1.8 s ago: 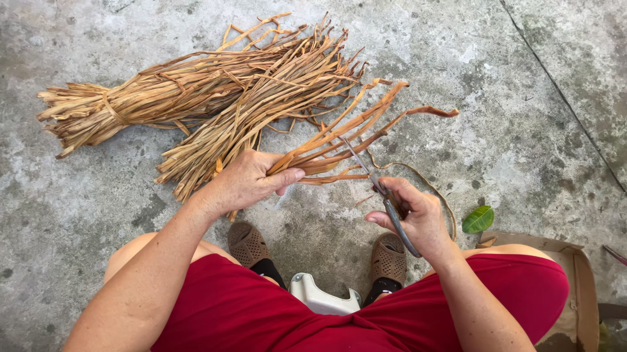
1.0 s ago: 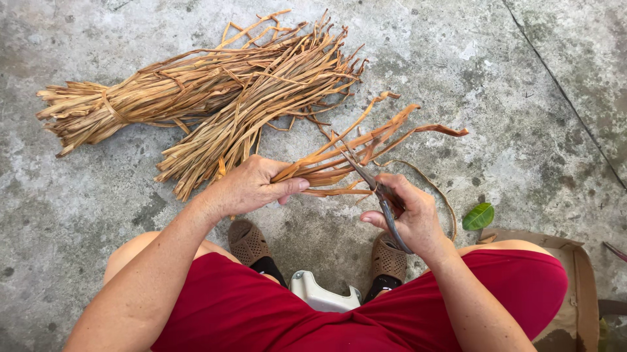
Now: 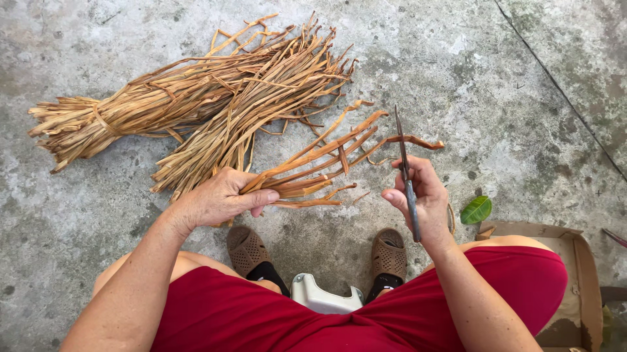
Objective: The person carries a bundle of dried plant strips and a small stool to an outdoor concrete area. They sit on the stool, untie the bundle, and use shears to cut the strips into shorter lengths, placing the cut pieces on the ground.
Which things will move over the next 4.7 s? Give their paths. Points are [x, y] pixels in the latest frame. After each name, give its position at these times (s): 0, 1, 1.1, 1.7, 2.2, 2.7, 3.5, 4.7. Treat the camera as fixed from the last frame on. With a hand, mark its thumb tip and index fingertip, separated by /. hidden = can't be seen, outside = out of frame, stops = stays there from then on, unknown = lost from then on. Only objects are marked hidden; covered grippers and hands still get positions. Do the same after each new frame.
metal shears: [408, 182] [385, 189] [384, 188] [404, 180] [373, 180] [365, 165] [322, 206] [332, 209]
small bunch of dried plant strips: [284, 180] [266, 184] [269, 186] [271, 190] [234, 184] [247, 201] [220, 189] [165, 162]
left hand: [273, 196]/[263, 210] [242, 200]/[233, 224] [245, 204]/[234, 227] [255, 210]/[242, 227] [201, 210]/[233, 205] [226, 226]/[256, 225] [194, 210]/[229, 195] [148, 161]/[179, 153]
right hand: [382, 193]/[396, 163] [376, 210]/[371, 183] [373, 211]/[368, 184] [392, 197]/[386, 177] [367, 188]/[358, 176] [357, 172]/[349, 164] [323, 217]/[309, 211] [335, 214]/[318, 209]

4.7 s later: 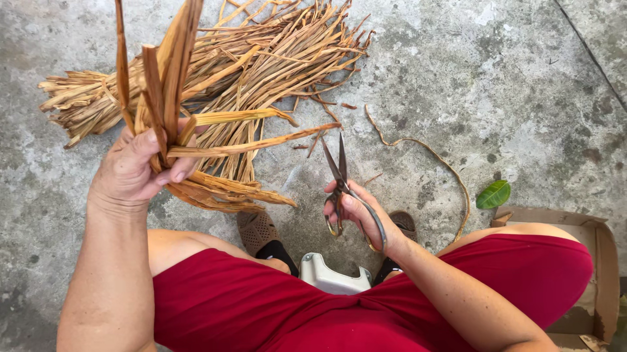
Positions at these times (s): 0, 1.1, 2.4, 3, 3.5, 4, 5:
metal shears: [344, 190] [329, 185] [392, 147] [326, 165] [352, 111] [467, 79] [424, 112]
small bunch of dried plant strips: [171, 137] [191, 138] [167, 125] [194, 123] [331, 132] [345, 135] [280, 82]
left hand: [153, 135]/[185, 128] [177, 135]/[209, 123] [158, 119]/[196, 118] [167, 65]/[219, 79] [284, 83]/[299, 64] [364, 143]/[368, 131] [285, 57]/[265, 33]
right hand: [347, 195]/[330, 190] [337, 186]/[314, 186] [372, 157]/[377, 146] [307, 202]/[316, 143] [323, 134]/[330, 104] [469, 72]/[457, 56] [407, 122]/[411, 95]

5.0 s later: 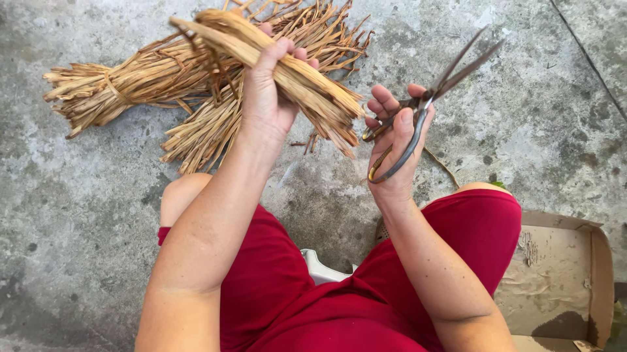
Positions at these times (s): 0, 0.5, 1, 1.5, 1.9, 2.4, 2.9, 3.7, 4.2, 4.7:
metal shears: [423, 103] [442, 106] [445, 112] [424, 104] [452, 107] [386, 132] [390, 135] [414, 114] [429, 117] [450, 123]
small bunch of dried plant strips: [284, 73] [293, 69] [295, 69] [306, 78] [315, 92] [297, 82] [306, 88] [322, 92] [310, 88] [320, 91]
left hand: [290, 47]/[271, 26] [295, 39]/[284, 24] [290, 37]/[285, 29] [301, 51]/[302, 36] [314, 67]/[321, 53] [291, 59]/[291, 44] [304, 71]/[301, 55] [329, 82]/[324, 64] [299, 66]/[295, 54] [331, 76]/[319, 61]
right hand: [407, 111]/[412, 88] [408, 120]/[431, 88] [401, 115]/[431, 91] [377, 125]/[404, 96] [404, 122]/[433, 96] [357, 152]/[385, 117] [363, 147]/[383, 117] [364, 132]/[396, 104] [393, 140]/[414, 110] [413, 129]/[442, 102]

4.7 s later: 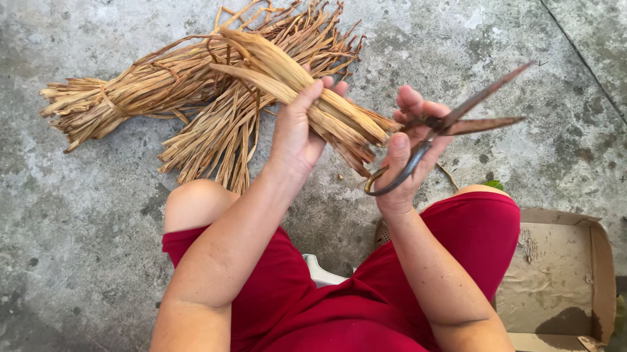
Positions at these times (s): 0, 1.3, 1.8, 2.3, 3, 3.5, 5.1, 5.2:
metal shears: [434, 129] [385, 140] [375, 145] [362, 138] [359, 138] [361, 138] outside outside
small bunch of dried plant strips: [309, 100] [285, 93] [271, 83] [278, 92] [276, 92] [276, 92] [416, 64] [470, 72]
left hand: [319, 86]/[307, 71] [284, 70]/[285, 64] [269, 63]/[273, 57] [281, 72]/[282, 66] [280, 75]/[279, 69] [279, 75]/[272, 67] [474, 28]/[475, 40] [499, 55]/[502, 48]
right hand: [399, 136]/[427, 108] [345, 148]/[367, 129] [346, 151]/[373, 126] [341, 153]/[365, 121] [339, 151]/[360, 129] [342, 153]/[361, 124] outside outside

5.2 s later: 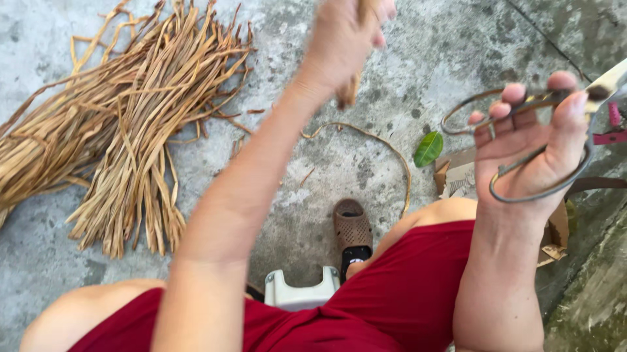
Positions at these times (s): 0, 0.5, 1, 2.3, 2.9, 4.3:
metal shears: [568, 106] [554, 104] [525, 90] [393, 70] [389, 85] [227, 189]
small bunch of dried plant strips: [361, 39] [377, 107] stops
thick bunch of dried plant strips: hidden hidden hidden [146, 173] [78, 157] [132, 181]
left hand: [376, 17]/[378, 7] [356, 156]/[347, 148] [339, 146]/[330, 128] [154, 180]/[140, 178] [98, 163]/[92, 153] [100, 150]/[85, 116]
right hand: [575, 112]/[547, 103] [565, 114]/[530, 106] [535, 102]/[504, 97] [392, 79]/[379, 79] [382, 86]/[371, 79] [220, 206]/[213, 173]

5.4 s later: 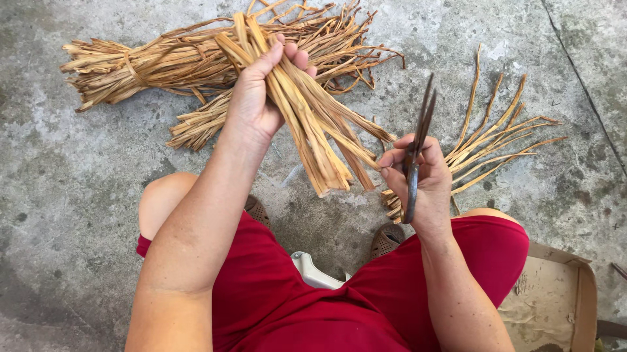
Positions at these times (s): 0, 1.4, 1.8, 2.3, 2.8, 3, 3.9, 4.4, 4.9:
metal shears: [414, 156] [475, 138] [421, 155] [359, 164] [357, 154] [361, 148] [369, 148] [370, 151] [390, 161]
thick bunch of dried plant strips: [294, 103] [315, 101] [284, 66] [286, 58] [294, 62] [304, 68] [314, 77] [314, 79] [329, 87]
left hand: [277, 45]/[281, 40] [303, 61]/[297, 52] [244, 29]/[252, 38] [240, 25]/[249, 31] [248, 29]/[256, 35] [259, 34]/[267, 41] [276, 43]/[279, 45] [273, 43]/[280, 47] [293, 53]/[294, 52]
right hand: [382, 170]/[399, 144] [450, 129]/[456, 111] [390, 152]/[405, 134] [334, 169]/[352, 150] [334, 160]/[354, 141] [336, 153]/[355, 138] [339, 151]/[363, 135] [345, 159]/[367, 140] [357, 151]/[384, 138]

